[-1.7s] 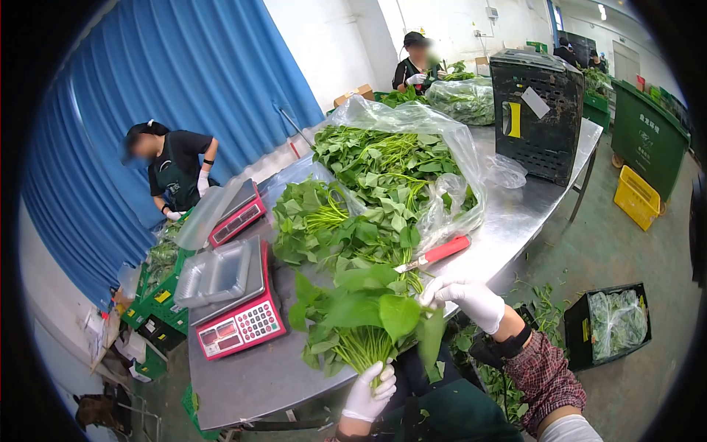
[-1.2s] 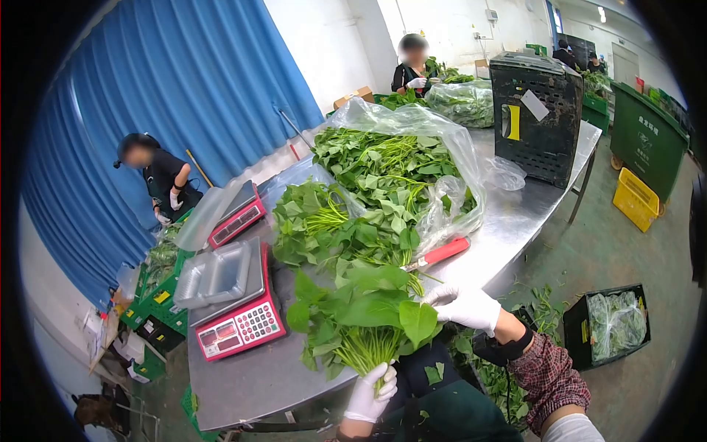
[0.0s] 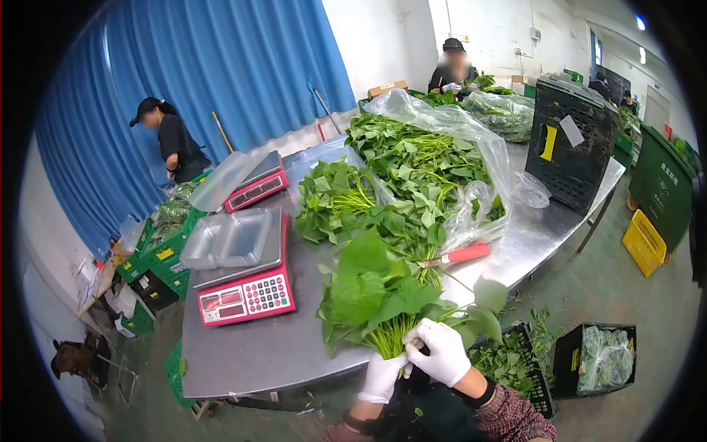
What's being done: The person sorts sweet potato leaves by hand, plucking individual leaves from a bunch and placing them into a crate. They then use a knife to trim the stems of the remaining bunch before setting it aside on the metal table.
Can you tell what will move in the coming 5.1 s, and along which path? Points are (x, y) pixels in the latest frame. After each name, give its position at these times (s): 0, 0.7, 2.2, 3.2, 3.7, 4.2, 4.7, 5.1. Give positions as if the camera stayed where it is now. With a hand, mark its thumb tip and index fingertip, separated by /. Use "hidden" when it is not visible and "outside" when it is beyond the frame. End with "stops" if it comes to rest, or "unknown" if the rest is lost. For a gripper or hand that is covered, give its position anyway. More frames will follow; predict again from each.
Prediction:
large bunch of sweet potato leaves: (378, 304) (383, 305) (376, 318) (415, 297) (389, 313) (369, 313) (360, 315) (361, 315)
left hand: (408, 353)/(409, 347) (408, 345)/(412, 343) (412, 353)/(410, 343) (420, 366)/(396, 341) (402, 361)/(423, 362) (393, 362)/(405, 356) (371, 340)/(393, 346) (392, 344)/(399, 341)
right hand: (404, 350)/(406, 342) (421, 353)/(423, 345) (408, 337)/(409, 324) (403, 335)/(403, 321) (398, 343)/(392, 345) (437, 318)/(445, 301) (424, 335)/(425, 328) (406, 365)/(408, 361)

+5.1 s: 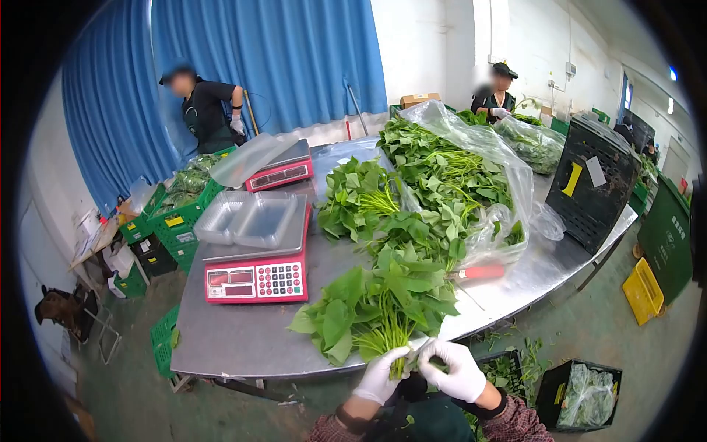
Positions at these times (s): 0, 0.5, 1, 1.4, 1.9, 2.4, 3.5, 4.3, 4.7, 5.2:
large bunch of sweet potato leaves: (378, 315) (377, 317) (380, 313) (376, 321) (372, 324) (378, 326) (404, 318) (383, 317) (379, 320) (373, 326)
left hand: (404, 348)/(410, 346) (411, 356)/(415, 356) (410, 352)/(415, 347) (411, 359)/(417, 358) (408, 362)/(412, 367) (416, 363)/(417, 368) (422, 361)/(430, 361) (398, 346)/(410, 345) (406, 349)/(416, 348) (407, 346)/(410, 346)
right hand: (421, 369)/(423, 365) (411, 338)/(414, 333) (473, 360)/(477, 337) (432, 338)/(425, 320) (411, 346)/(413, 334) (412, 346)/(419, 345) (528, 388)/(536, 365) (496, 331)/(495, 321) (452, 356)/(458, 334) (466, 388)/(468, 385)

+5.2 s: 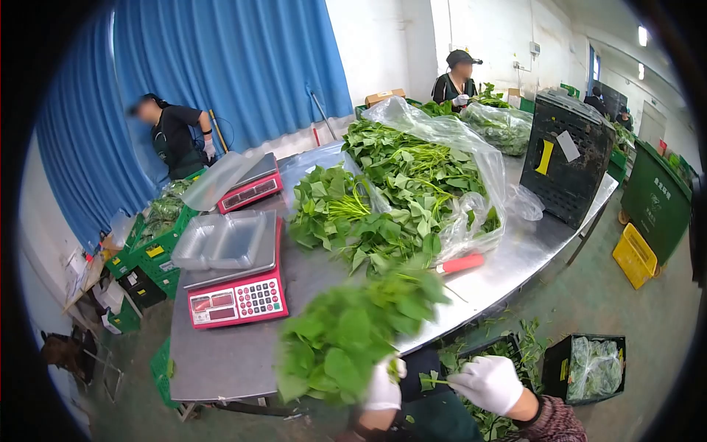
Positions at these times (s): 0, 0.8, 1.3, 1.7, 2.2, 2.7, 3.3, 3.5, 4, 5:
left hand: (390, 349)/(394, 349) (371, 369)/(381, 365) (386, 371)/(390, 367) (395, 372)/(398, 370) (398, 371)/(403, 377) (392, 365)/(394, 360) (383, 378)/(400, 373) (385, 376)/(387, 386) (388, 364)/(394, 359) (378, 387)/(398, 366)
right hand: (455, 386)/(457, 382) (425, 307)/(421, 293) (430, 327)/(413, 318) (424, 329)/(414, 318) (436, 330)/(430, 319) (436, 402)/(434, 374) (389, 357)/(386, 358) (400, 367)/(412, 359) (364, 394)/(356, 364) (368, 370)/(379, 349)

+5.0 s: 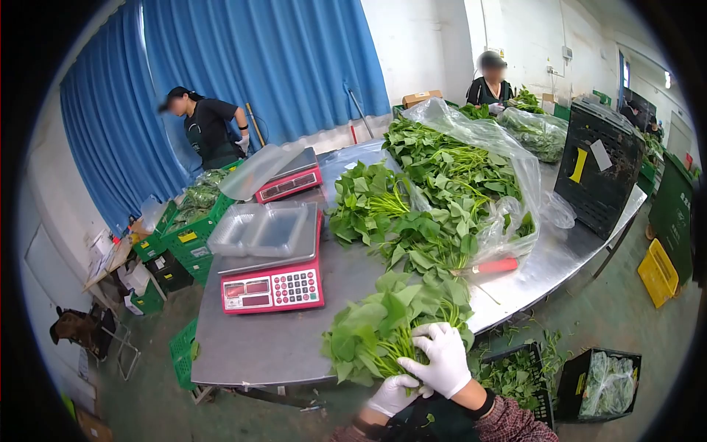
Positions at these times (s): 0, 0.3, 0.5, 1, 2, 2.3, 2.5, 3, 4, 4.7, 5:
large bunch of sweet potato leaves: (392, 329) (383, 338) (385, 337) (386, 338) (394, 340) (396, 342) (398, 337) (401, 335) (399, 338) (434, 338) (438, 352)
left hand: (408, 381)/(429, 362) (395, 373)/(406, 359) (387, 379)/(402, 366) (409, 391)/(423, 366) (414, 400)/(419, 362) (412, 403)/(417, 363) (416, 391)/(423, 353) (412, 385)/(426, 361) (427, 381)/(424, 371) (429, 381)/(427, 374) (419, 382)/(416, 371)
right hand: (402, 363)/(414, 343) (381, 398)/(381, 358) (388, 401)/(380, 370) (431, 368)/(433, 362) (397, 360)/(400, 352) (400, 365)/(399, 350) (411, 362)/(409, 340) (430, 355)/(431, 336) (425, 363)/(424, 356) (487, 359)/(480, 335) (475, 375)/(461, 349)

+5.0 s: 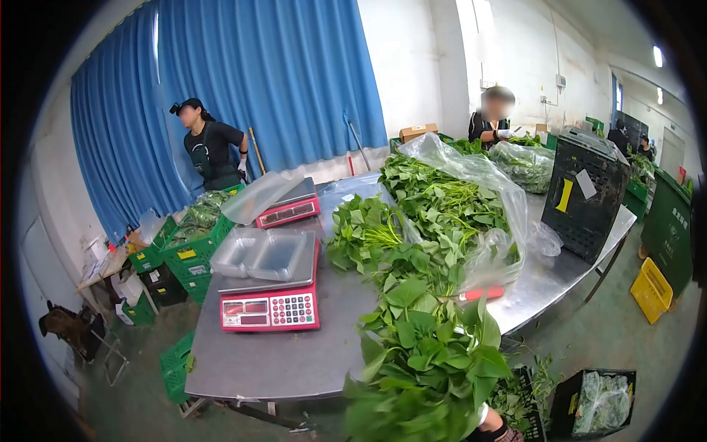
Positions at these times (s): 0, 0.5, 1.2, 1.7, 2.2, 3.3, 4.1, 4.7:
large bunch of sweet potato leaves: (425, 370) (477, 356) (485, 327) (460, 330) (388, 337) (394, 337) stops
left hand: (407, 398)/(405, 389) (429, 372)/(425, 363) (467, 402)/(451, 370) (449, 384)/(462, 375) (404, 368)/(420, 363) (414, 373)/(422, 363) (424, 379)/(427, 372) (414, 366)/(423, 362)
right hand: (460, 390)/(447, 368) (445, 368)/(437, 351) (477, 358)/(466, 358) (453, 370)/(441, 371) (428, 363)/(434, 353) (440, 342)/(437, 341) (412, 363)/(418, 352) (444, 349)/(442, 345)

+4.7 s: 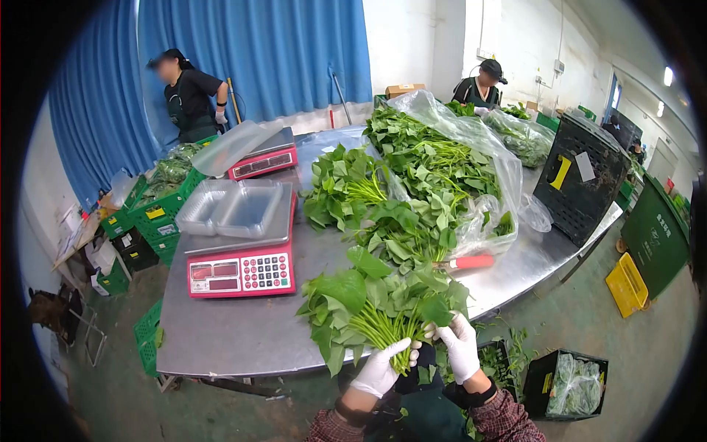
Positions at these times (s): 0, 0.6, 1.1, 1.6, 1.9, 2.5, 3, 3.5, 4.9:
large bunch of sweet potato leaves: (381, 309) (376, 311) (374, 298) (473, 304) (513, 266) (402, 213) (338, 186) stops
red-handled knife: (463, 263) (463, 263) (463, 263) (463, 263) (463, 263) (463, 263) (463, 263) (452, 269) (485, 280)
left hand: (404, 341)/(413, 335) (408, 341)/(413, 334) (423, 339)/(424, 342) (438, 360)/(433, 323) (425, 383)/(411, 342) unknown
right hand: (440, 323)/(436, 319) (430, 338)/(433, 337) (491, 342)/(484, 334) (453, 330)/(433, 316) (488, 299)/(479, 287) unknown

